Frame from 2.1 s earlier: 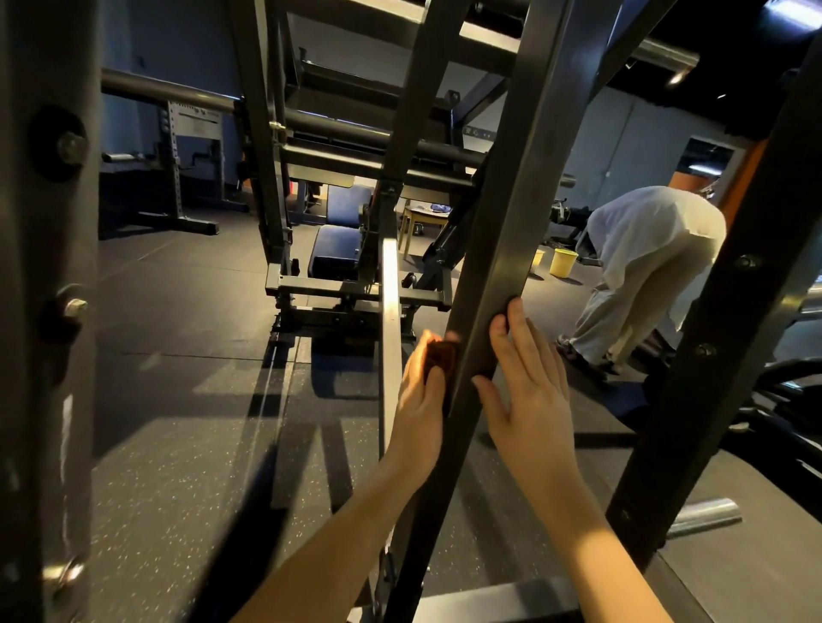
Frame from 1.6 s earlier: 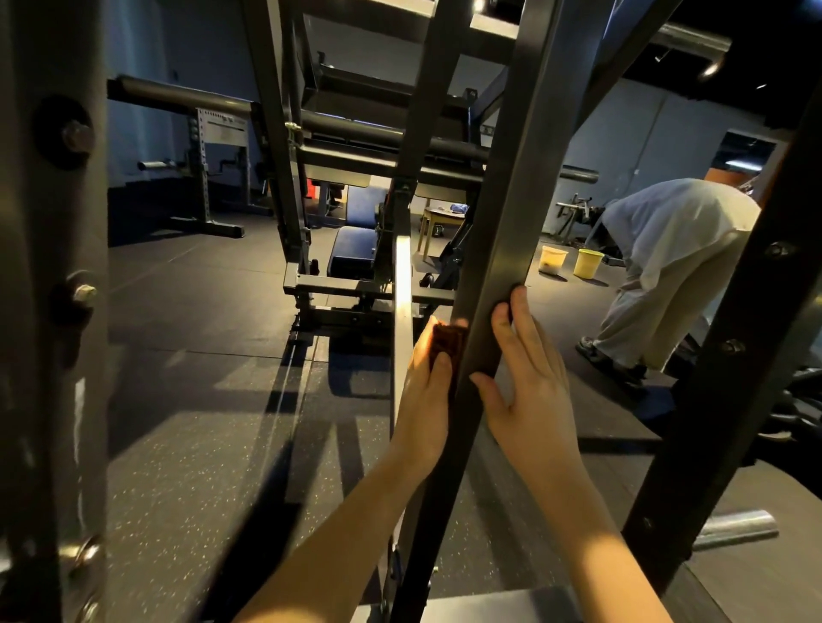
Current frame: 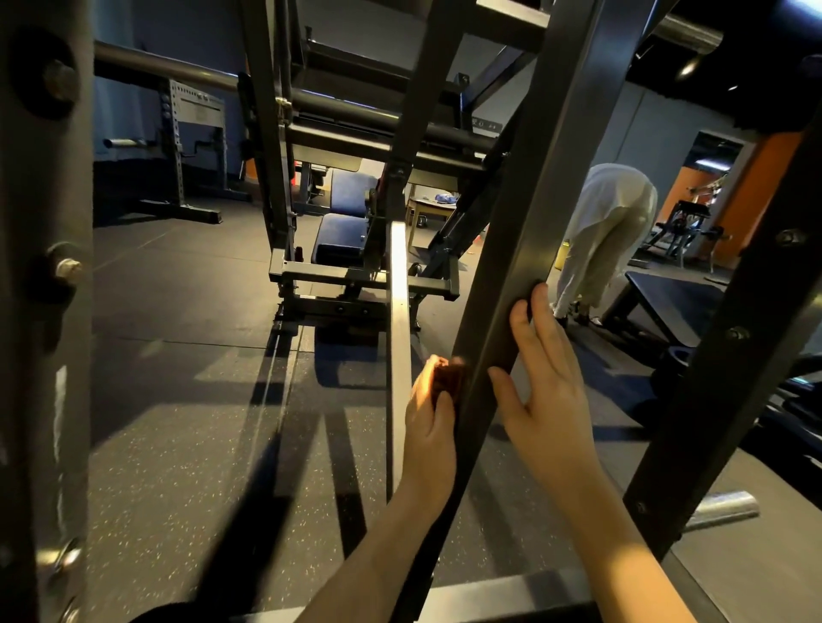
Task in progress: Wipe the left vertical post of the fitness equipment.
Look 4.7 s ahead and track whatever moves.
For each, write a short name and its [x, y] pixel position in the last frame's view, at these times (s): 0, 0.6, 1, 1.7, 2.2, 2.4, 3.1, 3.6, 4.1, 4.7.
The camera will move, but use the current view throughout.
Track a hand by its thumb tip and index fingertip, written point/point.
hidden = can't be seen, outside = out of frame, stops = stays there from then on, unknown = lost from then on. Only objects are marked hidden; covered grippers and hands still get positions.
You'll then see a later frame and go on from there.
reddish-brown cloth: [446, 379] [466, 369] [447, 390] [445, 404] [450, 407] [421, 441] [413, 466] [407, 485] [405, 488] [410, 479]
left hand: [453, 385]/[459, 371] [465, 382]/[459, 347] [454, 398]/[456, 378] [446, 421]/[448, 392] [449, 421]/[445, 388] [427, 445]/[442, 444] [417, 474]/[428, 466] [412, 494]/[424, 486] [407, 495]/[425, 496] [413, 488]/[431, 484]
right hand: [497, 367]/[528, 296] [495, 376]/[519, 306] [479, 406]/[506, 331] [480, 411]/[499, 342] [474, 415]/[491, 361] [467, 451]/[474, 402] [463, 479]/[474, 419] stops

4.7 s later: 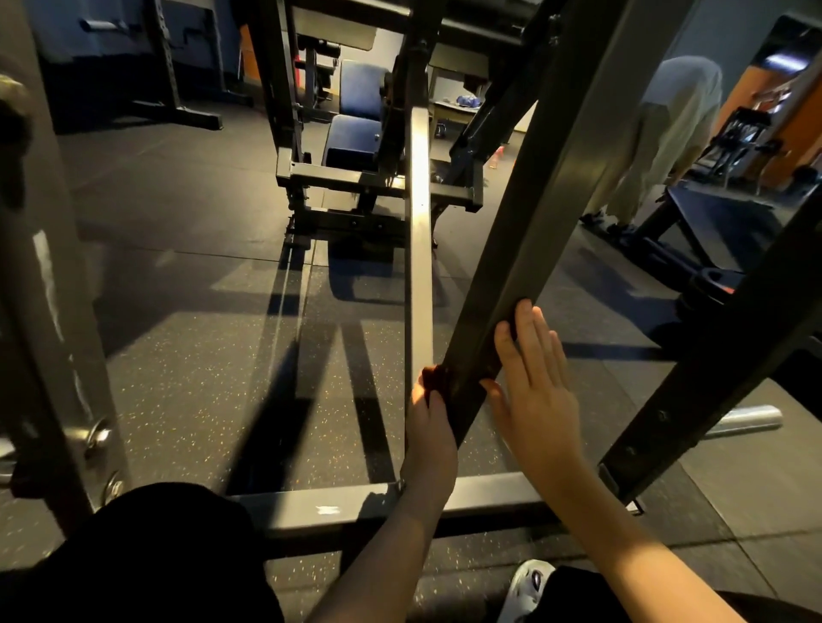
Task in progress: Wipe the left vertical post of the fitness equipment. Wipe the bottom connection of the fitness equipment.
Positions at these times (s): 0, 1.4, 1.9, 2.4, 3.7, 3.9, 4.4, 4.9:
reddish-brown cloth: [432, 379] [390, 449] [363, 495] [355, 493] [350, 493] [340, 484] [338, 481] [360, 487]
left hand: [434, 387]/[453, 384] [395, 455]/[383, 439] [364, 501]/[355, 470] [356, 510]/[343, 501] [297, 521]/[292, 502] [297, 519]/[294, 498] [293, 525]/[291, 499] [293, 528]/[293, 498]
right hand: [487, 380]/[505, 316] [444, 451]/[443, 424] [374, 524]/[371, 499] [368, 559]/[361, 529] [321, 509]/[326, 500] [314, 487]/[322, 484] [316, 492]/[320, 488] [339, 501]/[344, 474]

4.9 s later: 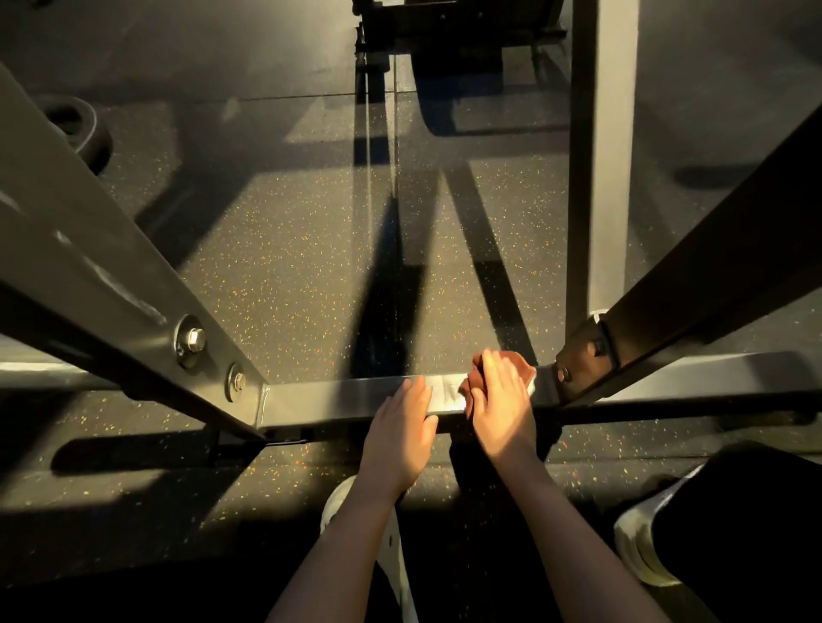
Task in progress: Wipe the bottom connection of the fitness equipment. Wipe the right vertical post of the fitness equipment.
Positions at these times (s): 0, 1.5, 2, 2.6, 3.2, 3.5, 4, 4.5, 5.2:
reddish-brown cloth: [502, 374] [501, 382] [514, 380] [472, 377] [489, 367] [485, 378] [467, 374] [471, 382] [338, 378]
left hand: [430, 417]/[423, 382] [432, 415]/[425, 383] [432, 417]/[426, 388] [432, 418]/[424, 385] [430, 412]/[424, 382] [428, 415]/[423, 382] [432, 414]/[423, 385] [430, 411]/[424, 386] [233, 363]/[221, 298]
right hand: [479, 389]/[480, 357] [471, 410]/[471, 390] [489, 408]/[491, 383] [451, 412]/[441, 385] [474, 375]/[469, 360] [471, 407]/[457, 387] [454, 398]/[444, 382] [468, 398]/[464, 382] [332, 364]/[341, 321]

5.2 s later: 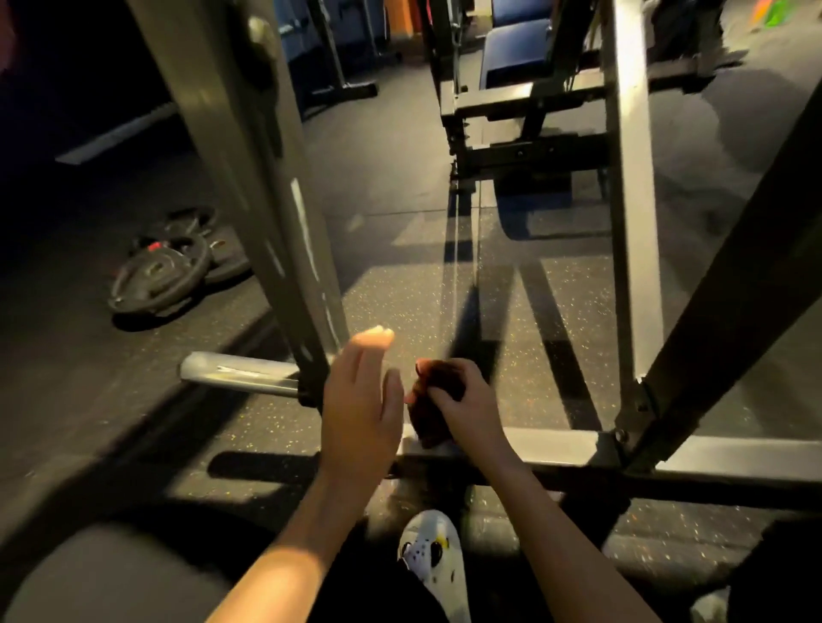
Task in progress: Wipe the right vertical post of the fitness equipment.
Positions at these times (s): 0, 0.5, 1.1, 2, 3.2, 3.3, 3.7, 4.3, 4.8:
reddish-brown cloth: [434, 402] [345, 363] [338, 364] [348, 369] [329, 300] [341, 343] [335, 270] [323, 297] [320, 281]
left hand: [391, 363]/[386, 331] [314, 333]/[283, 277] [297, 330]/[282, 272] [301, 332]/[281, 273] [298, 331]/[282, 273] [299, 329]/[283, 271] [294, 324]/[283, 271] [265, 260]/[245, 211] [272, 266]/[243, 209]
right hand: [431, 391]/[439, 363] [358, 353]/[352, 324] [339, 339]/[321, 359] [342, 354]/[332, 334] [328, 318]/[313, 297] [339, 342]/[328, 328] [315, 286]/[338, 254] [322, 311]/[302, 306] [321, 291]/[302, 279]

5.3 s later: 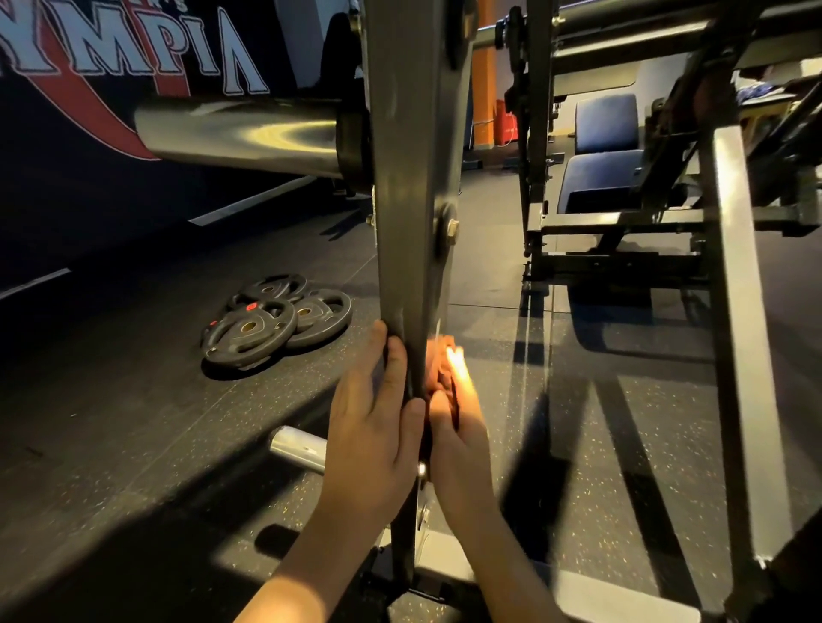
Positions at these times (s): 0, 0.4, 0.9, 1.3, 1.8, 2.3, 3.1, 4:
reddish-brown cloth: [441, 372] [441, 383] [441, 331] [446, 318] [443, 316] [446, 325] [445, 347] [446, 336]
right hand: [433, 389]/[418, 370] [436, 393]/[426, 375] [429, 350]/[422, 323] [445, 326]/[436, 299] [450, 322]/[450, 290] [450, 337]/[445, 312] [439, 359]/[437, 336] [443, 348]/[441, 318]

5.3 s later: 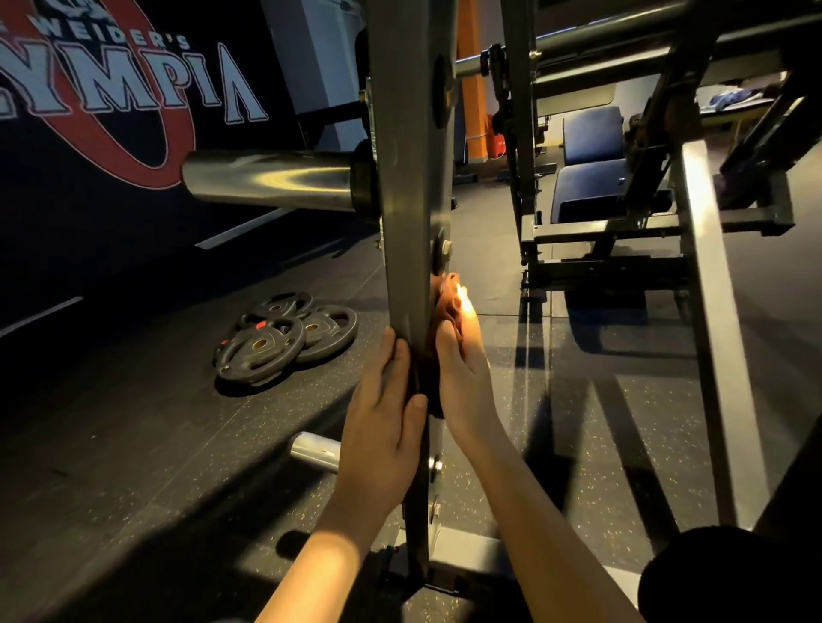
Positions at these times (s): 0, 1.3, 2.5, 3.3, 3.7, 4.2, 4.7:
reddish-brown cloth: [444, 319] [447, 13] outside outside outside outside outside
left hand: [420, 388]/[400, 339] [417, 55]/outside [427, 54]/outside [430, 64]/outside [426, 58]/outside [433, 61]/outside [430, 46]/outside
right hand: [436, 325]/[424, 307] [447, 31]/outside outside outside outside outside outside

